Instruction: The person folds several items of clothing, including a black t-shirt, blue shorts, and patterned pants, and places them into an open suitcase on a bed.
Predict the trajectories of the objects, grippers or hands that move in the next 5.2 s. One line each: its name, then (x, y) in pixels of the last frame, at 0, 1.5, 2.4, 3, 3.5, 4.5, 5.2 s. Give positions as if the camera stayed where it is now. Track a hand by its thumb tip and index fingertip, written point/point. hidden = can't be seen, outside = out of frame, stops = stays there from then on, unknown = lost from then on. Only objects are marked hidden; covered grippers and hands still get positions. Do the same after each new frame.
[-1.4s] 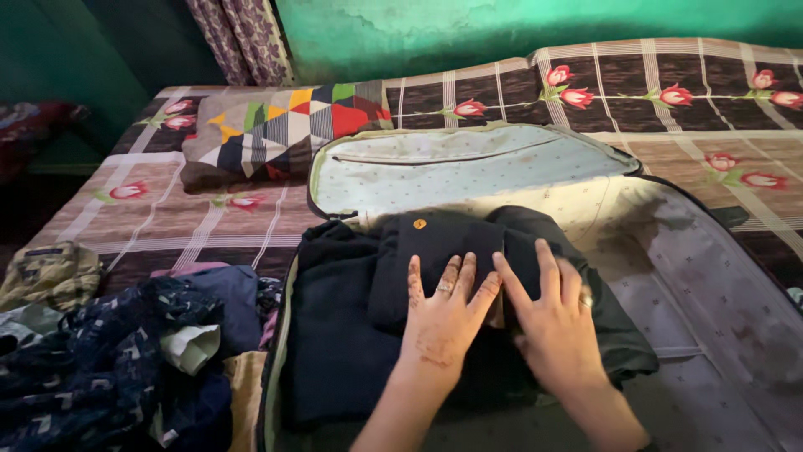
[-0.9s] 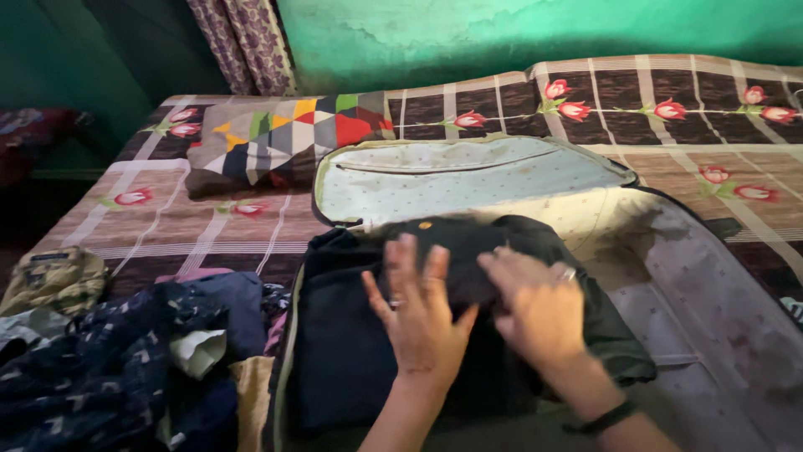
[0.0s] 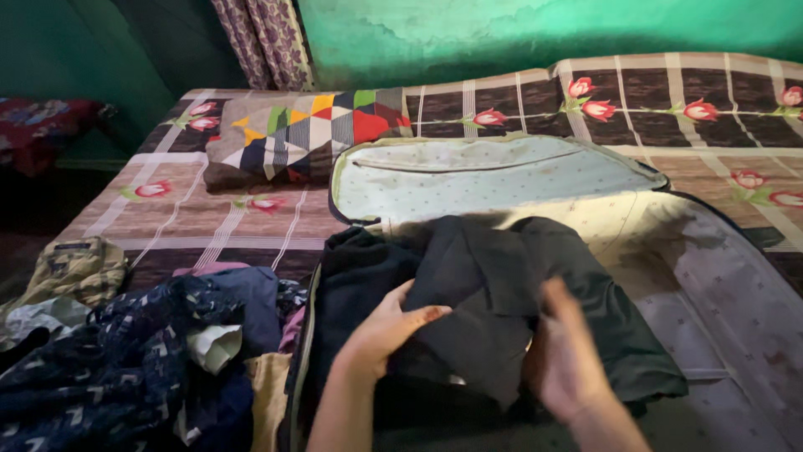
black t-shirt: (479, 308) outside (671, 299) (674, 301) (659, 310) (651, 298) (694, 329)
left hand: (447, 312)/(440, 287) outside/(613, 390) (651, 240)/(611, 234) (646, 271)/(612, 229) (648, 310)/(601, 266) (664, 357)/(645, 294) (607, 352)/(633, 313)
right hand: (555, 285)/(502, 297) (798, 450)/(781, 423) (696, 339)/(674, 352) (677, 331)/(734, 331) (660, 359)/(656, 372) (618, 355)/(615, 319) (632, 321)/(632, 304)

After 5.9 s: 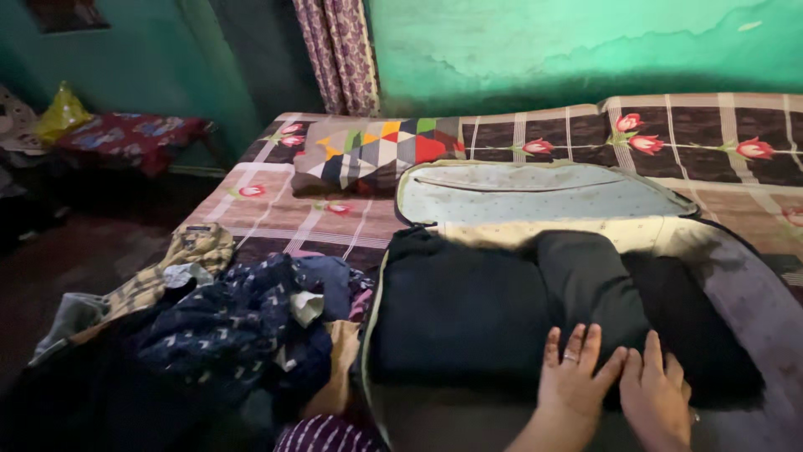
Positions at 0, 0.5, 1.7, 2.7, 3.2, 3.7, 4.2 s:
navy blue shorts: (305, 358) (305, 358) (307, 331) (318, 189) (439, 162) (497, 226) (608, 126)
left hand: (605, 381)/(625, 347) (556, 390)/(557, 351) (282, 359)/(279, 339) (152, 86)/(138, 25) (236, 18)/outside (446, 77)/(425, 60) (524, 12)/(503, 31)
right hand: (628, 352)/(651, 332) (554, 347)/(573, 322) (316, 376)/(301, 337) outside (552, 129)/(541, 86) (552, 28)/(539, 21) outside

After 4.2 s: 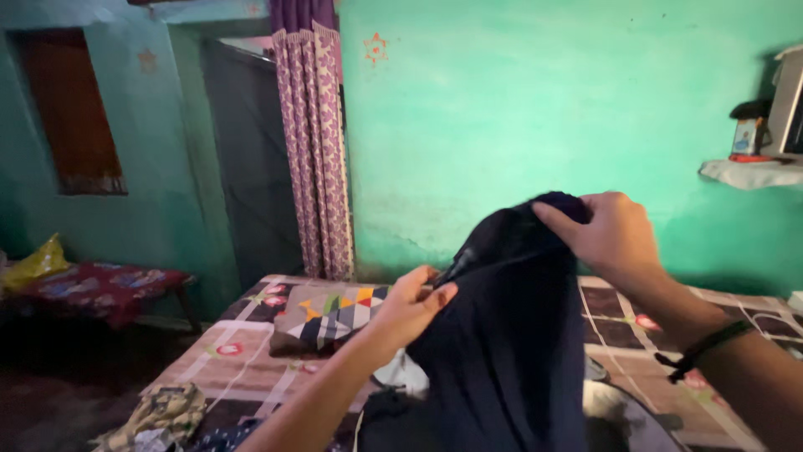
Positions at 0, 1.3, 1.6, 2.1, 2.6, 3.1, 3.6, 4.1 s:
navy blue shorts: (508, 333) (462, 362) (484, 343) (495, 342) (476, 331) (471, 284) (476, 317) (470, 331)
left hand: (453, 285)/(444, 285) (359, 267)/(361, 241) (363, 240)/(375, 221) (418, 262)/(418, 261) (359, 277)/(368, 263) (358, 219)/(369, 197) (405, 252)/(403, 236) (370, 264)/(377, 272)
right hand: (542, 213)/(567, 225) (573, 282)/(556, 267) (583, 254)/(564, 217) (567, 260)/(572, 278) (582, 259)/(571, 254) (585, 217)/(576, 200) (558, 230)/(544, 231) (583, 287)/(549, 293)

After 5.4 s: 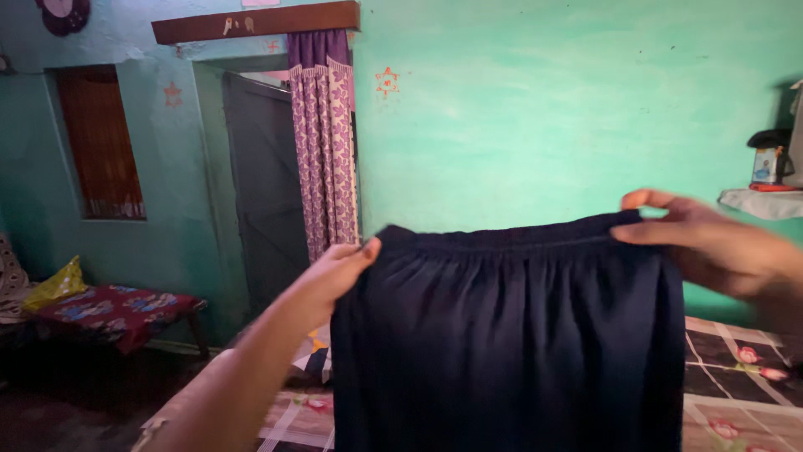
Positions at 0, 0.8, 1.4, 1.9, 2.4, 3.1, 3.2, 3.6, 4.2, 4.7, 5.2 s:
navy blue shorts: (508, 339) (472, 341) (471, 391) (476, 414) outside outside outside outside outside (470, 447) outside
left hand: (378, 246)/(385, 269) (473, 245)/(480, 237) (421, 304)/(418, 300) (427, 393)/(420, 387) outside outside outside outside (403, 416)/(415, 405) (399, 372)/(402, 371) outside
right hand: (650, 252)/(628, 222) (472, 271)/(488, 182) (506, 325)/(507, 303) (533, 410)/(522, 386) outside outside outside outside (515, 422)/(500, 405) (522, 377)/(516, 370) outside

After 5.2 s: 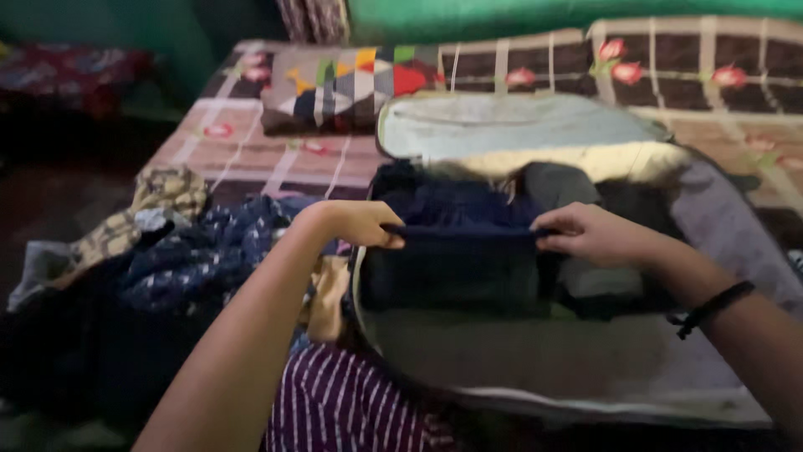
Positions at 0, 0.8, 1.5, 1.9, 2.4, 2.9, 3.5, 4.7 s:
navy blue shorts: (464, 220) (468, 216) (484, 219) (576, 218) (590, 220) (569, 215) (563, 202) (563, 202)
navy patterned pants: (201, 257) (201, 257) (201, 257) (201, 257) (201, 257) (201, 257) (201, 257) (212, 106)
left hand: (400, 249)/(396, 246) (466, 252)/(460, 201) (448, 233)/(448, 213) (541, 153)/(540, 120) (582, 194)/(563, 156) (571, 230)/(578, 200) (379, 181)/(384, 142) outside
right hand: (538, 248)/(532, 240) (458, 270)/(459, 232) (532, 218)/(508, 203) (610, 239)/(597, 227) (607, 234)/(629, 219) (566, 247)/(577, 217) (487, 212)/(496, 185) (279, 144)/(257, 92)

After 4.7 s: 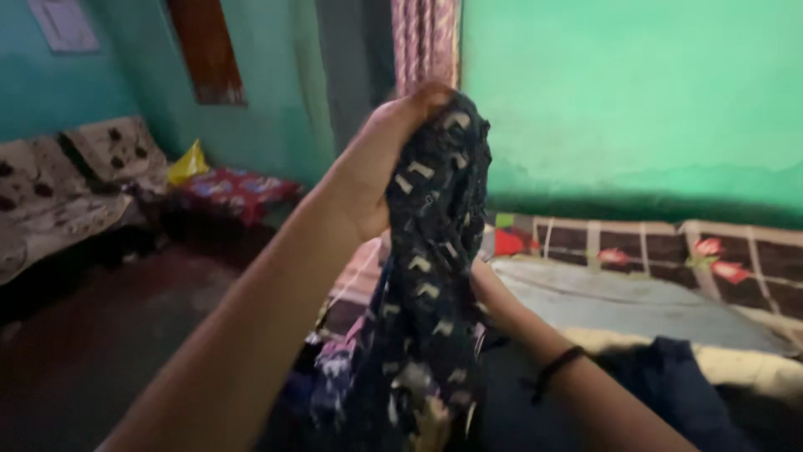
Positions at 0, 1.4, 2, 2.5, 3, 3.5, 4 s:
navy patterned pants: (433, 270) (747, 218) (616, 291) (622, 252) (658, 248) (468, 282) (678, 265)
left hand: (423, 76)/(460, 127) (734, 213)/(679, 177) (642, 242)/(650, 218) (696, 99)/(712, 63) (430, 160)/(411, 141) (503, 103)/(482, 112) outside
right hand: (445, 288)/(434, 246) outside (706, 192)/(642, 172) (702, 190)/(665, 151) outside outside (734, 153)/(750, 123)

